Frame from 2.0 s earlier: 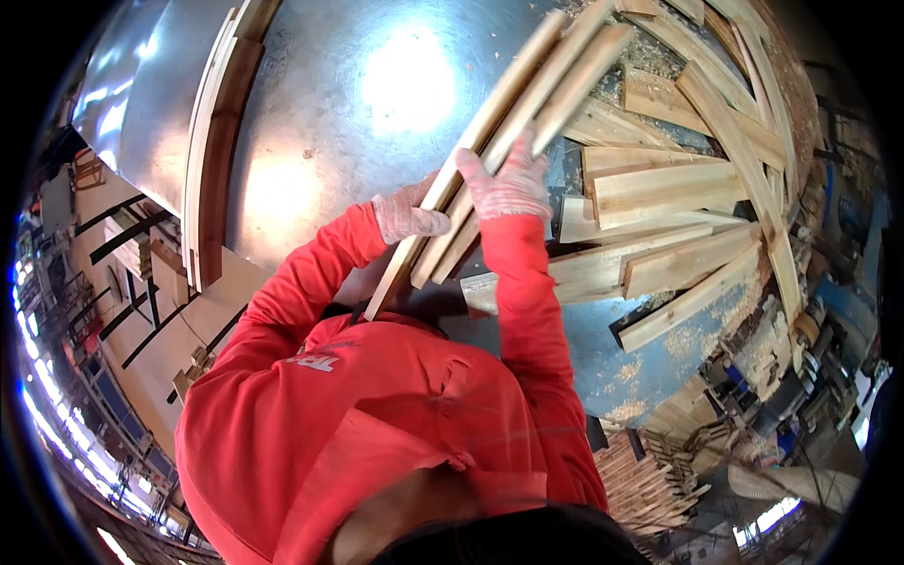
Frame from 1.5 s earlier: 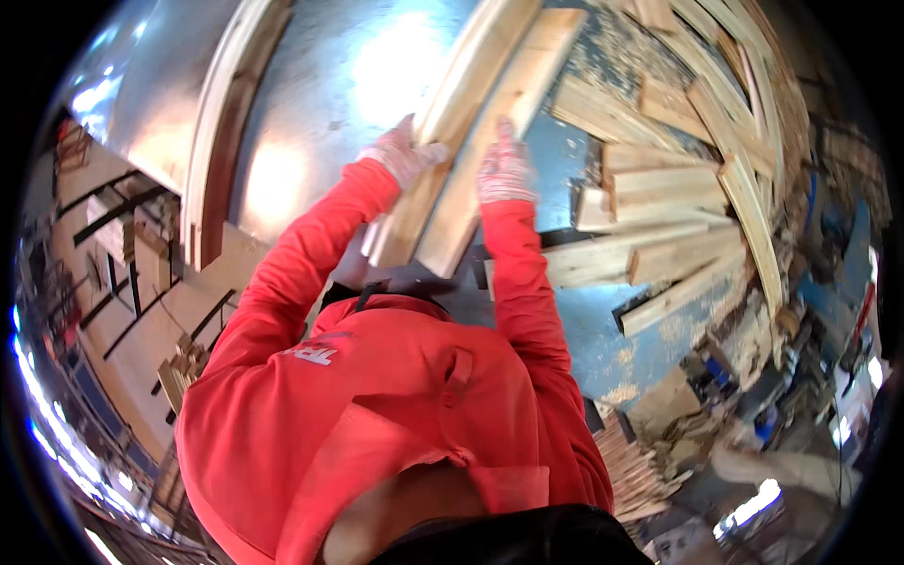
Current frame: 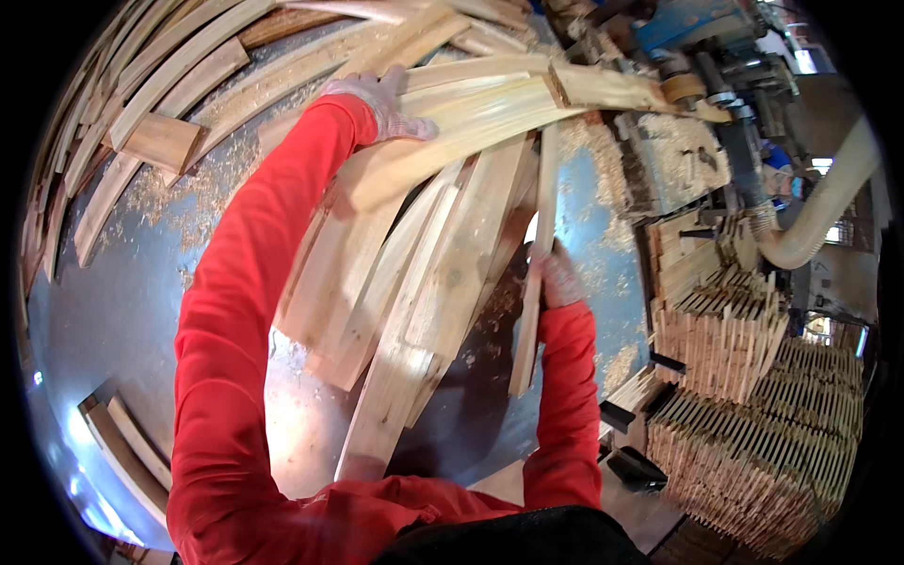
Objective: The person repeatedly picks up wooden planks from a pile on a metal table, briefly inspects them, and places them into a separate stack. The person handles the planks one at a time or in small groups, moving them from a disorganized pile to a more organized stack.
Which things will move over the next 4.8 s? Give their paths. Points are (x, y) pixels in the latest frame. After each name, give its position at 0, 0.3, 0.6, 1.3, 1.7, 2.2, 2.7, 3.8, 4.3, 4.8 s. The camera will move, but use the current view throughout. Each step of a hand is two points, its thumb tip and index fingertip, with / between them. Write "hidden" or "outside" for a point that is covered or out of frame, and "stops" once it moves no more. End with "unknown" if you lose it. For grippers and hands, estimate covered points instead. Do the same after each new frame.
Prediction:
small bundle of wooden planks: (459, 254) (459, 192) (340, 255) (238, 378) (247, 364) (253, 360) (244, 379) (267, 388) (261, 367) (254, 363)
long pale wooden plank: hidden hidden (530, 103) (491, 123) (324, 210) (91, 92) stops
wide yellowish plank: hidden hidden hidden (228, 312) (228, 312) (228, 312) (228, 312) (245, 407) (180, 456) hidden
left hand: (434, 134)/(399, 80) (450, 218)/(417, 188) (345, 361)/(344, 329) (272, 434)/(260, 418) (275, 422)/(262, 415) (278, 421)/(279, 406) (249, 410)/(257, 396) (265, 454)/(252, 427) (237, 505)/(239, 488) (60, 417)/(56, 407)
right hand: (538, 245)/(541, 235) (460, 193)/(513, 184) (348, 363)/(395, 277) (351, 245)/(328, 189) (268, 496)/(227, 495) (87, 296)/(54, 241) (286, 477)/(272, 410) (289, 446)/(287, 416) (302, 425)/(304, 398) (308, 430)/(314, 401)

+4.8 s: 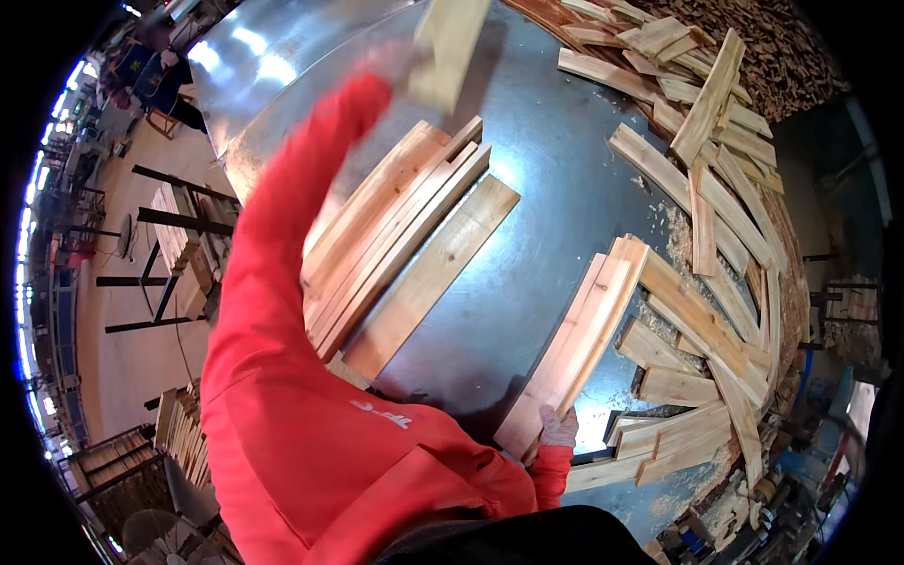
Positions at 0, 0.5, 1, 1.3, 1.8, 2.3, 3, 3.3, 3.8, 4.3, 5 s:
small bundle of wooden planks: (576, 346) (527, 305) (419, 254) (412, 235) (412, 235) (412, 235) (412, 235) (412, 235) hidden hidden hidden
bundle of long wooden planks: hidden hidden (671, 283) (671, 283) (680, 313) (583, 359) (491, 332) (468, 288) (348, 209) stops
reddish knotty plank: hidden hidden hidden hidden hidden hidden hidden hidden (708, 357) (660, 323) (563, 371)
yellowish wooden plank: hidden hidden hidden hidden hidden hidden hidden hidden (718, 343) (718, 343) (500, 356)
left hand: (418, 69)/(425, 62) (448, 329)/(433, 269) (291, 249)/(286, 228) (297, 212)/(272, 202) (617, 276)/(650, 243) (510, 383)/(525, 363) (492, 359)/(485, 318) (437, 337)/(430, 288) (535, 319)/(560, 272) (658, 344)/(678, 306) (476, 361)/(470, 349)
right hand: (545, 406)/(557, 397) (495, 367)/(507, 367) (363, 331)/(407, 303) (413, 336)/(425, 307) (682, 325)/(684, 365) (621, 352)/(637, 351) (488, 329)/(523, 308) (520, 359)/(537, 336) (650, 455)/(648, 474) (676, 367)/(672, 364) (535, 399)/(540, 397)

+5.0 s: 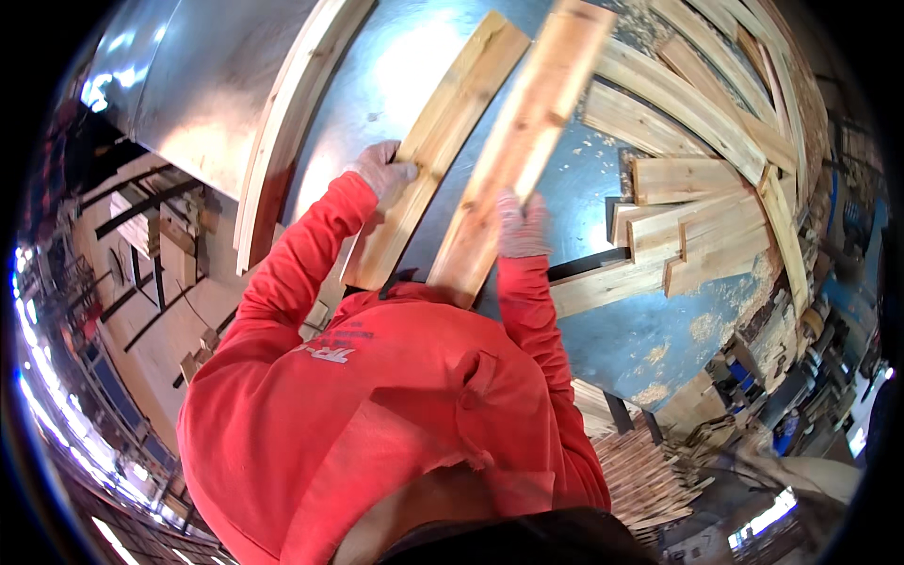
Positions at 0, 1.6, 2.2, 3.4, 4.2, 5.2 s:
reddish knotty plank: (520, 148) outside outside hidden hidden hidden
yellowish wooden plank: (431, 148) outside (228, 25) (214, 25) stops
short wooden offcut: hidden hidden (535, 57) outside outside hidden
bundle of reddish planks: hidden hidden hidden (557, 40) (646, 156) (567, 151)
left hand: (418, 169)/(414, 160) (366, 72)/(359, 51) (211, 67)/(197, 51) (560, 76)/(523, 40) outside outside
right hand: (497, 193)/(509, 193) (532, 36)/outside (563, 97)/(580, 42) (557, 64)/(601, 70) (590, 224)/(591, 189) (539, 176)/(555, 163)

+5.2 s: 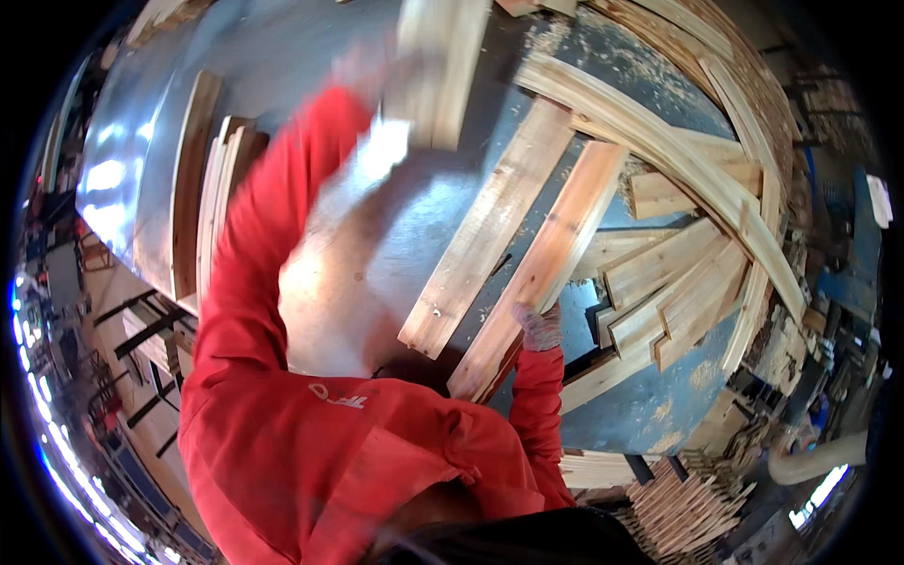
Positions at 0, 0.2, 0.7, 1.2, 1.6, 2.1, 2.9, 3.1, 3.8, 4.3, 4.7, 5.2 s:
yellowish wooden plank: (191, 177) (191, 177) (191, 177) (191, 177) (191, 177) (191, 177) (191, 177) (191, 177) (191, 177) (191, 177) (183, 183) (204, 244)
bundle of reddish planks: (544, 268) (555, 270) (589, 273) (419, 229) (373, 222) (370, 218) (311, 235) (266, 263) (263, 287) stops
pale knotty plank: (483, 226) (483, 226) (483, 226) (483, 226) (392, 213) hidden hidden hidden hidden hidden hidden hidden
long yellowish plank: (636, 127) (636, 127) (544, 126) (422, 221) hidden hidden hidden hidden hidden hidden hidden hidden
light wooden plank: hidden hidden hidden (686, 136) (686, 136) (558, 152) hidden hidden (309, 282) stops
wide wooden planks: hidden hidden hidden hidden hidden hidden (672, 138) (609, 154) (451, 232) (469, 216) (428, 223) (179, 221)
short wooden plank: hidden hidden hidden hidden hidden hidden hidden hidden (472, 164) outside stops
left hand: (434, 83)/(425, 61) (512, 7)/outside (490, 157)/(497, 146) (403, 253)/(401, 242) (368, 282)/(328, 233) (374, 291)/(327, 241) (301, 322)/(263, 285) (274, 333)/(244, 305) (437, 285)/(442, 264) (461, 300)/(439, 271) (191, 248)/(160, 238) (179, 249)/(171, 232)
right hand: (522, 298)/(535, 275) (522, 319)/(542, 291) (550, 313)/(569, 287) (453, 239)/(517, 215) (377, 264)/(417, 220) (528, 219)/(568, 178) (624, 202)/(684, 199) (553, 233)/(606, 216) (527, 234)/(543, 178) (438, 242)/(472, 213) (428, 198)/(422, 184) (195, 218)/(194, 203)

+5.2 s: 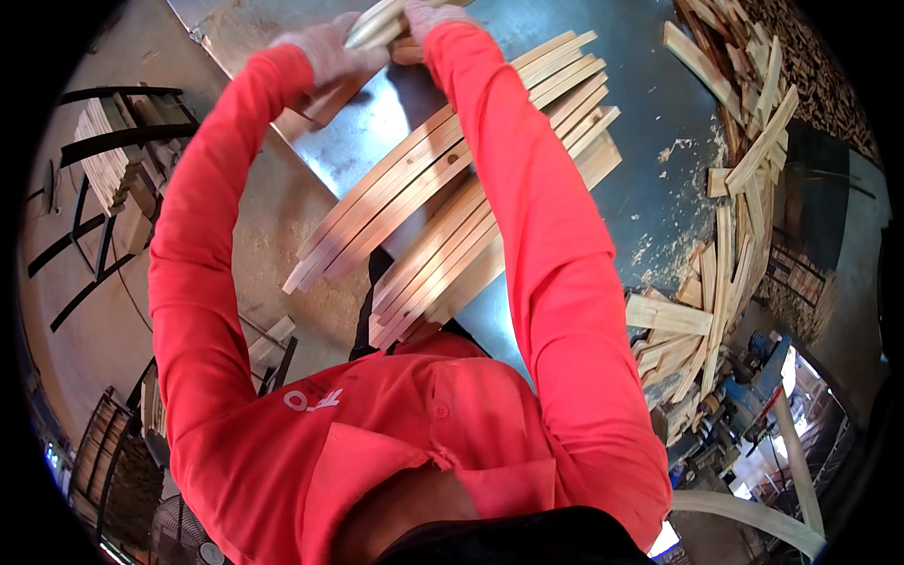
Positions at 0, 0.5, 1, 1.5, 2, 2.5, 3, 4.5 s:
bundle of long wooden planks: (417, 169) (417, 169) (417, 169) (417, 169) (417, 169) (417, 169) (416, 113) (490, 32)
yellowish wooden plank: (353, 71) (341, 23) (368, 9) (111, 178) (74, 214) hidden hidden hidden
bundle of reddish planks: (459, 233) (459, 233) (484, 189) (387, 225) (286, 152) (286, 152) (460, 170) (539, 58)
light wooden plank: (477, 275) (525, 210) (488, 195) (456, 218) (463, 214) (470, 210) (477, 206) (570, 69)
wide wooden planks: (384, 21) (359, 13) (387, 1) (118, 164) (79, 208) hidden hidden hidden
left hand: (365, 53)/(346, 20) (312, 46)/(312, 0) (335, 47)/(312, 14) (142, 209)/(127, 209) (93, 223)/(91, 239) (106, 181)/(105, 177) (463, 63)/(456, 32) (421, 39)/(434, 46)
right hand: (413, 40)/(418, 22) (520, 203)/(554, 209) (518, 146)/(505, 138) (508, 195)/(497, 180) (417, 178)/(441, 190) (492, 287)/(493, 302) (518, 150)/(549, 133) (482, 104)/(537, 100)

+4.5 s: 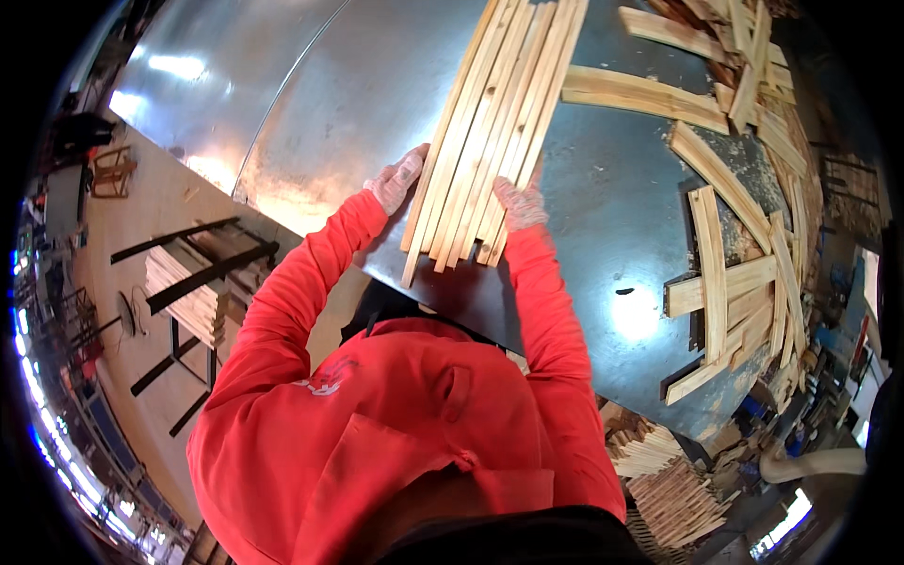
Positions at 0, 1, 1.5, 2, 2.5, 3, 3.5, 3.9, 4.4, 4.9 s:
bundle of long wooden planks: (463, 127) (263, 63) (272, 40) stops
bundle of reddish planks: (511, 130) (289, 72) (288, 54) stops
golden wooden plank: (643, 96) (643, 96) (690, 123) (662, 189) (658, 249) (650, 264) (651, 264) (651, 262) (584, 314) (527, 230)
pinkish wooden plank: hidden hidden (747, 165) (720, 181) (637, 254) (649, 251) (651, 255) (656, 247) (572, 238) (520, 209)
striped wooden plank: hidden hidden (730, 300) (649, 374) (649, 374) (649, 374) (649, 374) (649, 374) (649, 374) (642, 295)
tan wooden plank: hidden hidden hidden (731, 277) (731, 277) (634, 240) (654, 253) (636, 224) hidden hidden
pair of narrow planks: hidden hidden (749, 226) (749, 226) (749, 226) (749, 226) (744, 215) (647, 277) (557, 264) (520, 229)
pale wooden plank: hidden hidden hidden (731, 324) (731, 324) (731, 324) (731, 324) (731, 324) (697, 331) (642, 293)
left hand: (417, 157)/(432, 147) (236, 91)/(233, 78) (615, 133)/(623, 81) (586, 236)/(588, 184) (606, 290)/(596, 285) (611, 295)/(609, 293) (619, 311)/(602, 304) (632, 303)/(628, 301) (563, 270)/(553, 260) (511, 260)/(485, 242)
right hand: (491, 181)/(535, 153) (275, 164)/(275, 143) (697, 258)/(729, 248) (690, 258)/(718, 229) (652, 304)/(686, 291) (642, 328)/(664, 281) (732, 244)/(753, 225) (681, 317)/(714, 321) (654, 371)/(694, 351) (651, 348)/(620, 331)

